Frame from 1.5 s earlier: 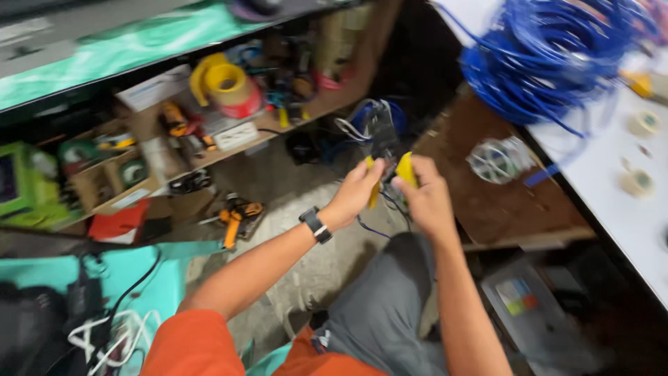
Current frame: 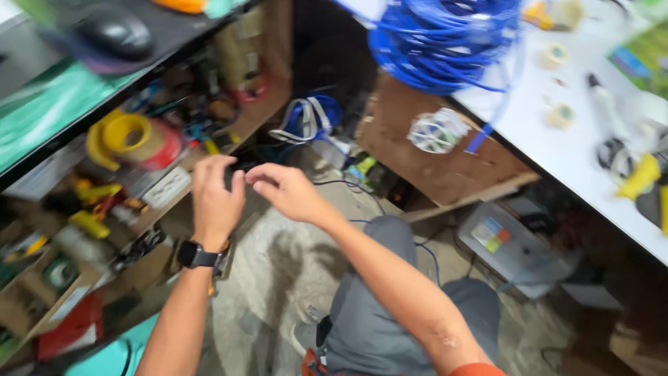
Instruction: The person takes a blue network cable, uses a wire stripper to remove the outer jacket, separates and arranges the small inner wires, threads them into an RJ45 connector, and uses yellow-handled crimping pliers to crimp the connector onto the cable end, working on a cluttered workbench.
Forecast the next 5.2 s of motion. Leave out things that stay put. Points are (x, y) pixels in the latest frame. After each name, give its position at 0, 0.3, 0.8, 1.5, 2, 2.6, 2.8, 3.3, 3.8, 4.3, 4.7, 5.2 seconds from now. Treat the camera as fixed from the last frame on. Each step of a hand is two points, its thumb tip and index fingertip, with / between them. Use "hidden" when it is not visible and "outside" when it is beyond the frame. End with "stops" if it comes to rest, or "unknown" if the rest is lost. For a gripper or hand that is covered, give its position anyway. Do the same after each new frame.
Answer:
yellow paintbrush: (543, 14) (543, 14) (543, 14) (594, 51) (648, 73) outside outside outside outside (642, 88) (614, 88) (321, 149)
small roll of cream tape: (554, 55) (554, 55) (554, 55) (561, 86) (586, 118) (586, 126) hidden hidden hidden (510, 145) (408, 163) (310, 158)
white marker with black cap: (604, 104) (604, 104) (604, 104) (604, 104) (604, 104) (604, 104) (601, 99) (594, 88) (600, 74) (534, 99) (414, 138) (298, 148)
black-handled scissors: (618, 149) (618, 149) (618, 149) (618, 149) (609, 138) (600, 137) (591, 144) (633, 135) (612, 103) (550, 123) (430, 143) (334, 178)
left hand: (239, 174)/(232, 160) (458, 169)/(466, 161) outside outside outside outside outside outside outside outside (502, 208)/(486, 196) (323, 191)/(309, 174)
right hand: (256, 186)/(247, 176) (480, 157)/(474, 149) outside outside outside outside outside outside outside (631, 129)/(647, 112) (595, 118)/(594, 123) (354, 215)/(341, 181)

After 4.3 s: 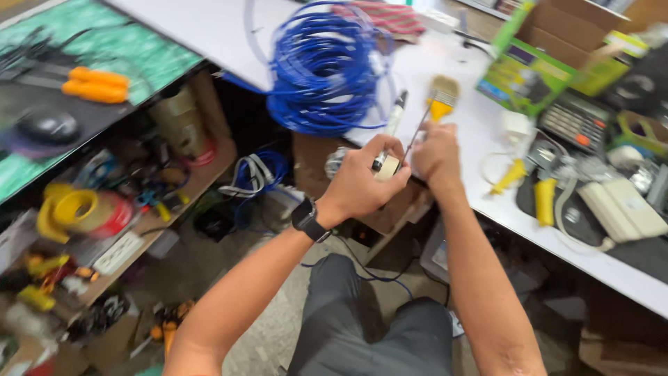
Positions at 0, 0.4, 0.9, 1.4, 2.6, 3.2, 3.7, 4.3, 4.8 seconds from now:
yellow paintbrush: (439, 107) (415, 109) (180, 183) outside hidden hidden hidden hidden hidden
small roll of cream tape: (387, 167) (248, 205) (153, 219) hidden hidden hidden hidden hidden hidden
white marker with black cap: (391, 127) (283, 176) (184, 201) (26, 288) hidden hidden hidden hidden hidden
black-handled scissors: (411, 144) (288, 180) (206, 226) (57, 290) hidden hidden hidden hidden hidden
left hand: (405, 171)/(397, 154) (264, 201)/(259, 195) (161, 213)/(159, 202) (12, 274)/outside (214, 164)/(214, 158) (468, 150)/(476, 146) (473, 154)/(479, 138) (450, 151)/(455, 128) (452, 152)/(455, 143)
right hand: (418, 137)/(425, 122) (380, 132)/(388, 136) (193, 231)/(179, 203) (124, 290)/(122, 276) (271, 197)/(269, 185) (542, 200)/(556, 187) (513, 191)/(534, 183) (484, 184)/(515, 171) (498, 185)/(514, 169)

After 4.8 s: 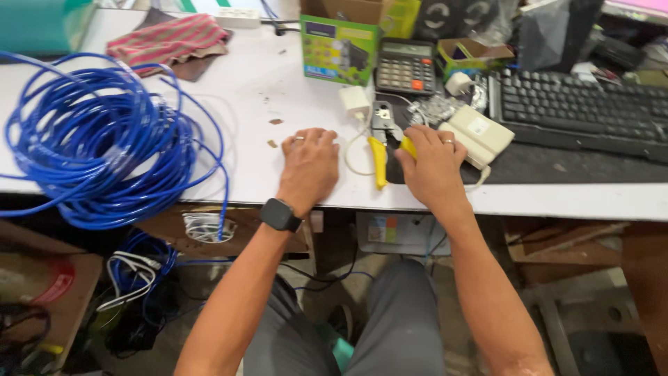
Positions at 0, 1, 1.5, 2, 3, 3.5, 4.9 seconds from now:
smaller coil of blue network cable: (89, 131) (89, 131) (89, 131) (89, 131) (108, 120) (73, 9) (250, 119)
left hand: (335, 149)/(334, 137) (342, 154)/(336, 142) (345, 157)/(334, 140) (345, 157)/(337, 142) (181, 141)/(163, 128) (105, 33)/(65, 39) (330, 157)/(325, 151)
right hand: (397, 159)/(404, 136) (509, 167)/(535, 138) (493, 178)/(529, 140) (496, 177)/(532, 140) unknown

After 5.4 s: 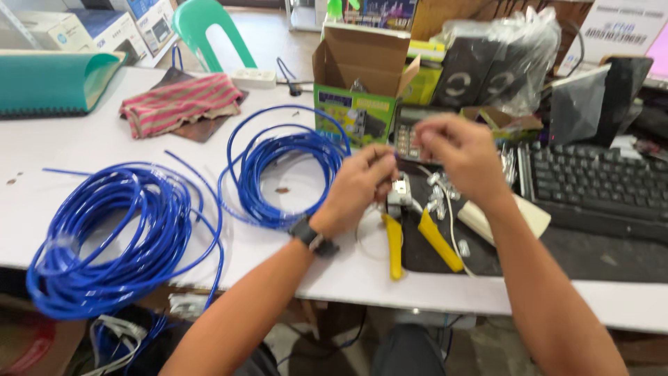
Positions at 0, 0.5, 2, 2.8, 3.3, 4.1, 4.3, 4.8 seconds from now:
left hand: (393, 160)/(399, 156) (417, 159)/(417, 156) (414, 176)/(412, 179) (415, 184)/(415, 174) (419, 194)/(418, 189) (409, 180)/(409, 163) (408, 179)/(406, 162) (410, 186)/(410, 165)
right hand: (425, 135)/(418, 131) (432, 154)/(425, 149) (423, 167)/(418, 172) (428, 165)/(423, 171) (424, 172)/(421, 178) (423, 162)/(417, 169) (425, 166)/(414, 157) (426, 164)/(423, 172)

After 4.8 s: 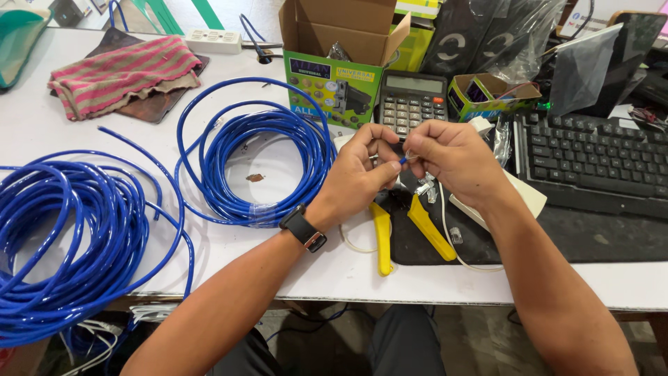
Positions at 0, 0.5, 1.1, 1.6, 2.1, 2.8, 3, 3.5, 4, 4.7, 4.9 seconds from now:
yellow-handled crimping pliers with metal die: (399, 205) (399, 205) (399, 205) (399, 205) (399, 205) (396, 203) (396, 197) (394, 146) (378, 114) (413, 111) (411, 114)
smaller coil of blue network cable: (265, 165) (264, 165) (264, 165) (262, 166) (261, 165) (254, 163) stops
left hand: (397, 166)/(397, 143) (384, 139)/(401, 135) (381, 142)/(387, 139) (398, 151)/(394, 153) (389, 158)/(386, 145) (372, 158)/(358, 150) (367, 153)/(356, 146) (388, 138)/(386, 142) (375, 123)/(379, 117) (382, 151)/(397, 136) (381, 145)/(386, 134)
right hand: (414, 140)/(411, 149) (421, 141)/(415, 142) (410, 151)/(402, 135) (403, 160)/(396, 148) (394, 174)/(382, 148) (397, 211)/(396, 159) (403, 201)/(398, 152) (402, 157)/(414, 112) (403, 181)/(415, 110) (432, 190)/(398, 141) (430, 190)/(396, 145)

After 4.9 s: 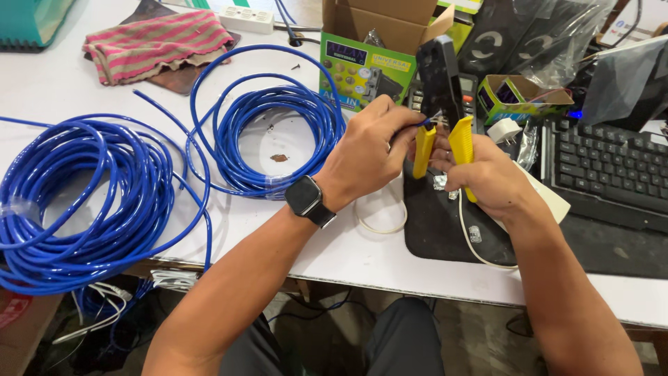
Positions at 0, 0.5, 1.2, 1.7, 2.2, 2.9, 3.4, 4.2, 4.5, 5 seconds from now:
yellow-handled crimping pliers with metal die: (443, 107) (439, 107) (429, 108) (418, 115) (416, 117) (416, 121) (419, 116) (421, 124) (419, 132) (417, 141)
left hand: (410, 134)/(416, 124) (412, 131)/(402, 119) (417, 141)/(406, 126) (412, 130)/(393, 119) (411, 134)/(405, 106) (411, 138)/(407, 104) (414, 142)/(411, 112) (402, 137)/(417, 128) (401, 140)/(414, 144) (402, 152)/(402, 160)
right hand: (452, 186)/(422, 138) (443, 179)/(423, 139) (437, 182)/(434, 118) (436, 172)/(434, 115) (437, 167)/(440, 110) (427, 161)/(436, 125) (421, 154)/(439, 127) (429, 160)/(447, 117) (432, 164)/(445, 124) (434, 168)/(440, 126)

